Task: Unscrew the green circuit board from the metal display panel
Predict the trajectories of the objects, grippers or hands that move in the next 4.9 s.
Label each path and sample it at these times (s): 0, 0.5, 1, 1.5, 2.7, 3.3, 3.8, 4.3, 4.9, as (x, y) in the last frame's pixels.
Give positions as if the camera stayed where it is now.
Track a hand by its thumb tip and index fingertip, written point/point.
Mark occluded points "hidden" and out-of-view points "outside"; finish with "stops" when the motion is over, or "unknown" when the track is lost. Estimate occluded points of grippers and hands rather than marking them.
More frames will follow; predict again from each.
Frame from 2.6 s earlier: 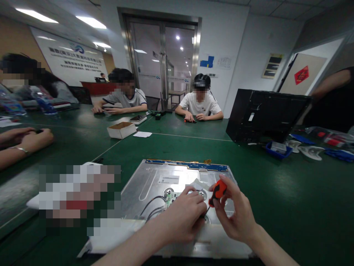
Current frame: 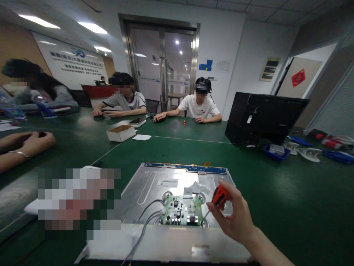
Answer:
right hand: (213, 201)/(216, 181) (212, 201)/(216, 183) (212, 201)/(216, 182) (216, 201)/(217, 181) (214, 202)/(217, 184) (215, 202)/(217, 182) (215, 201)/(213, 185) (216, 204)/(219, 190) (215, 202)/(222, 192)

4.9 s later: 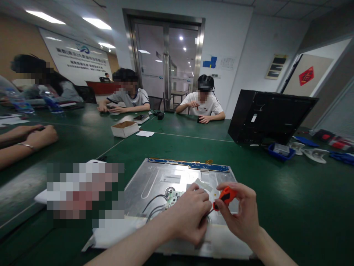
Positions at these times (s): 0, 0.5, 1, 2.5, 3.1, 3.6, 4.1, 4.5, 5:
right hand: (219, 198)/(226, 189) (223, 197)/(217, 182) (221, 197)/(220, 185) (221, 197)/(225, 184) (218, 197)/(224, 185) (218, 198)/(226, 184) (221, 196)/(221, 182) (219, 197)/(225, 184) (220, 197)/(225, 183)

